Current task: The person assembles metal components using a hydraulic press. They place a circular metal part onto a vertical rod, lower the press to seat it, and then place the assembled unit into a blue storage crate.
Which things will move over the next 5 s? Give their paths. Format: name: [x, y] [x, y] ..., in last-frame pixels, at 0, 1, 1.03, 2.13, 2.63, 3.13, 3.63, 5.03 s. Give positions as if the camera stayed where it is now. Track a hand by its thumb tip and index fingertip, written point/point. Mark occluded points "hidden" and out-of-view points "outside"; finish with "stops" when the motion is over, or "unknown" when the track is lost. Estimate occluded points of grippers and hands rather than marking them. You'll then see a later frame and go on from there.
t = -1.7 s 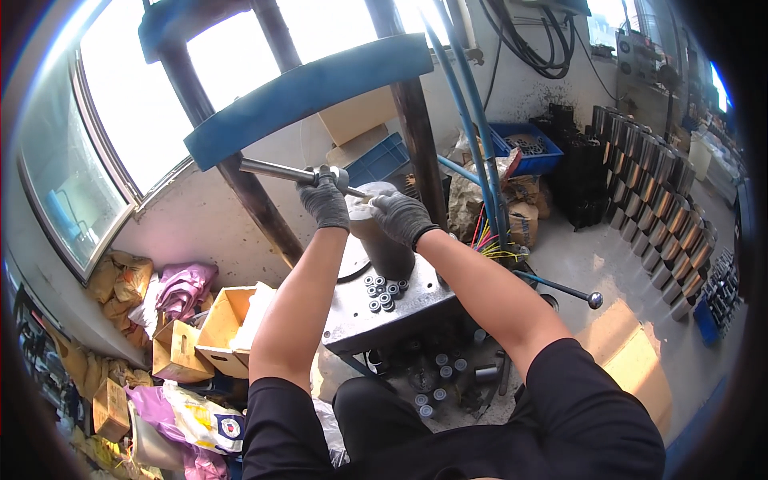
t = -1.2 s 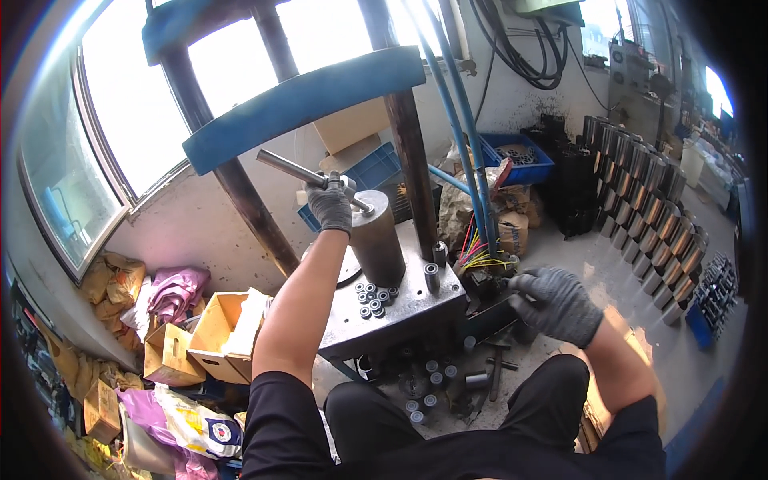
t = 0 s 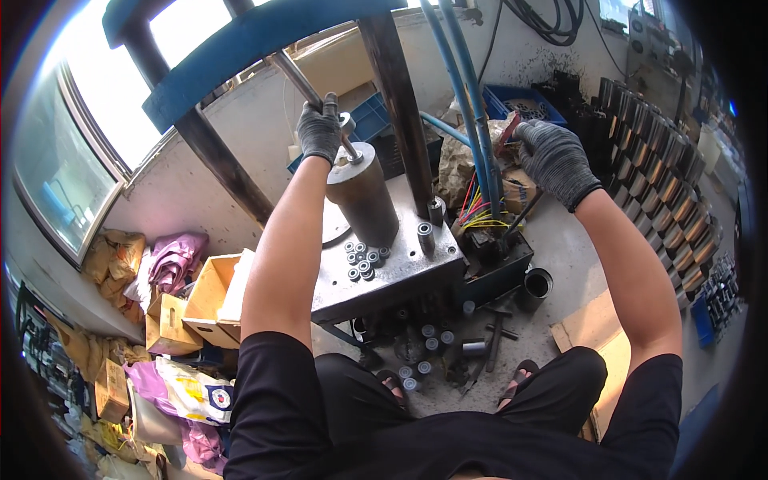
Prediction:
steel shaft with fitted round rotor: [342, 130] [342, 131] [344, 131] [351, 131] [350, 131] [351, 131] [348, 133] [440, 292]
long steel sleeve tube: [296, 79] [311, 73] [312, 72] [321, 71] [320, 69] [320, 70] [318, 73] [406, 255]
blue lever with chrome ball knob: [526, 209] [534, 271] [536, 273] [544, 275] [545, 276] [546, 278] [539, 245] [553, 265]
left hand: [336, 94]/[333, 108] [340, 94]/[338, 107] [337, 95]/[334, 107] [346, 93]/[342, 104] [345, 95]/[341, 104] [346, 94]/[344, 105] [344, 94]/[342, 105] [421, 259]/[430, 272]
right hand: [523, 146]/[523, 137] [550, 327]/[553, 312] [549, 335]/[552, 321] [562, 332]/[569, 329] [560, 335]/[569, 330] [564, 339]/[570, 334] [554, 235]/[556, 223] [493, 312]/[489, 300]

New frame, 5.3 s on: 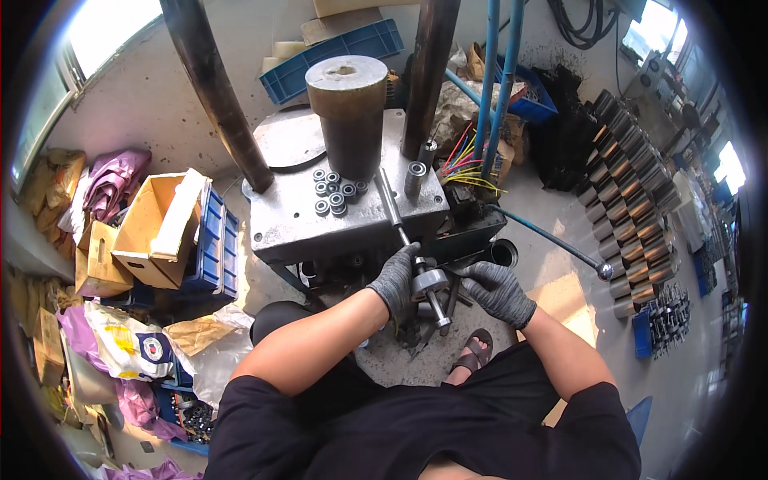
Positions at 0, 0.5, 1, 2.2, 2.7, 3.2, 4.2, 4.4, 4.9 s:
steel shaft with fitted round rotor: [427, 282] [420, 275] [453, 284] [489, 272] [460, 283] [452, 285] [584, 456] [559, 464] [563, 464]
left hand: [416, 242]/[427, 260] [397, 252]/[418, 263] [439, 243]/[446, 250] [444, 307]/[450, 287] [452, 283]/[451, 278] [454, 284]/[455, 273] [445, 290]/[437, 288] [440, 272]/[427, 282] [424, 277]/[417, 280]
right hand: [464, 284]/[464, 274] [441, 307]/[448, 288] [444, 289]/[460, 277] [486, 274]/[496, 262] [464, 288]/[471, 278] [458, 282]/[455, 256] [598, 453]/[602, 450] [555, 464]/[562, 459] [573, 456]/[577, 456]

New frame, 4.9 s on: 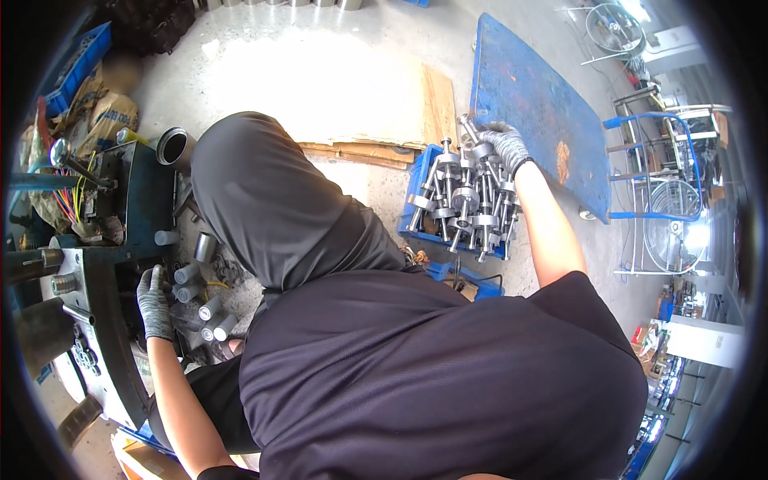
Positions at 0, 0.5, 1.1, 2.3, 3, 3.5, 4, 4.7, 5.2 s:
stepped steel shaft: hidden hidden hidden hidden hidden [280, 401] [240, 469] [62, 370] [64, 321]
left hand: [157, 266]/[162, 270] [168, 270]/[172, 273] [173, 277]/[177, 279] [261, 393]/[265, 393] [271, 393]/[273, 397] [268, 390]/[273, 395] [237, 473]/[238, 471] [79, 359]/[66, 346] [81, 336]/[86, 324]
right hand: [479, 133]/[483, 126] [487, 133]/[486, 141] [471, 132]/[483, 138] [133, 161]/[121, 187] [180, 176]/[176, 179] [175, 174]/[171, 176] [90, 265]/[82, 284] [74, 274]/[60, 270] [50, 270]/[47, 268]

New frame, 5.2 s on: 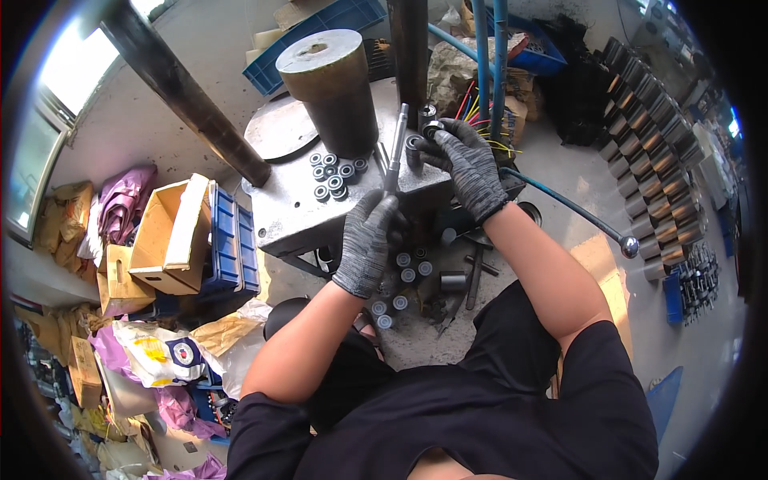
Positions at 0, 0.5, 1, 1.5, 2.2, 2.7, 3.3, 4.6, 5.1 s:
stepped steel shaft: [395, 162] [433, 173] [517, 222] [541, 336] [528, 354] [523, 352] [520, 339] [532, 328] [638, 358]
small ball bearing: [433, 130] [455, 159] hidden hidden hidden hidden hidden hidden [645, 363]
round metal rotor with holes: hidden hidden hidden hidden hidden [506, 343] [512, 338] [517, 338] [616, 332]
left hand: [391, 196]/[400, 199] [411, 218]/[414, 216] [426, 261]/[430, 243] [409, 301]/[413, 288] [395, 294]/[392, 284] [396, 291]/[394, 281] [389, 293]/[387, 283] [406, 298]/[408, 286] [470, 298]/[481, 276]
right hand: [437, 132]/[432, 124] [460, 158]/[446, 147] [507, 228]/[508, 224] [555, 325]/[543, 331] [540, 346]/[531, 347] [532, 345]/[525, 345] [510, 340]/[523, 330] [518, 327]/[517, 328] [622, 329]/[630, 310]

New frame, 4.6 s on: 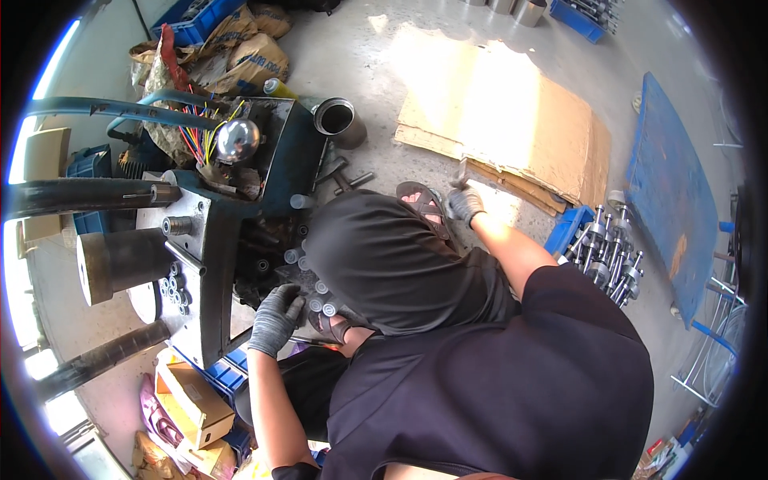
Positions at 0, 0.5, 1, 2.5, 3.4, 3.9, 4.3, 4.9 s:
long steel sleeve tube: [185, 257] [185, 257] [185, 257] [127, 294] [38, 249] [43, 240] stops
blue lever with chrome ball knob: [248, 139] [248, 139] [248, 139] [248, 139] [248, 139] [250, 137] [284, 154] [280, 156]
stepped steel shaft: [462, 176] [567, 147] [247, 236] [165, 285] [73, 255] stops
small ball bearing: hidden [579, 150] [244, 237] hidden hidden hidden hidden hidden
round metal rotor with holes: [460, 197] [502, 141] [301, 257] [182, 279] [91, 250] [87, 248] [83, 257] [83, 253]
left hand: [300, 299]/[295, 287] [297, 283]/[287, 258] [281, 257]/[267, 229] [159, 270]/[157, 268] [71, 240]/[77, 244] [65, 238]/[66, 243] [61, 246]/[55, 254] [64, 247]/[57, 254]
right hand: [448, 189]/[449, 190] [503, 132]/[492, 101] [268, 260]/[252, 220] [337, 234]/[337, 225] [286, 290]/[275, 279] [335, 171]/[328, 145] [373, 214]/[386, 183] [360, 206]/[377, 185]

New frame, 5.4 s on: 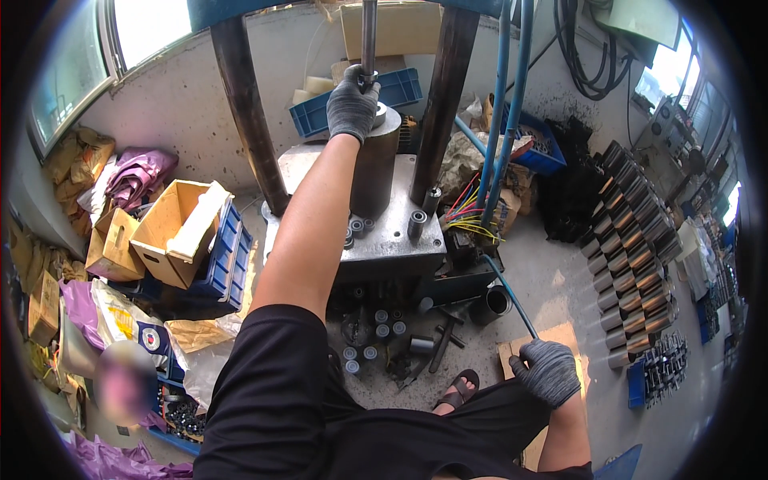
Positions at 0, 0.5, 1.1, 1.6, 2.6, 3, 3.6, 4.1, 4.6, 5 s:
long steel sleeve tube: [368, 36] [370, 41] [367, 42] [360, 49] [365, 52] stops
blue lever with chrome ball knob: [514, 300] [518, 289] [527, 257] [514, 282] [517, 289] [518, 293] [519, 292] [534, 246] [533, 227] [534, 225]
stepped steel shaft: [367, 86] [369, 89] [366, 90] [359, 100] [365, 100] stops
left hand: [378, 85]/[366, 73] [378, 86]/[369, 76] [382, 87]/[370, 80] [355, 76]/[360, 74] [355, 84]/[369, 82] [355, 85]/[369, 84] [356, 85]/[369, 88] [353, 84]/[366, 89] [331, 81]/[341, 77] [386, 130]/[386, 115]
right hand: [513, 360]/[527, 362] [535, 340]/[531, 327] [558, 241]/[559, 231] [533, 327]/[534, 313] [526, 346]/[532, 342] [526, 351]/[530, 347] [530, 349]/[532, 344] [564, 201]/[567, 191] [556, 159]/[555, 147] [561, 167]/[553, 154]

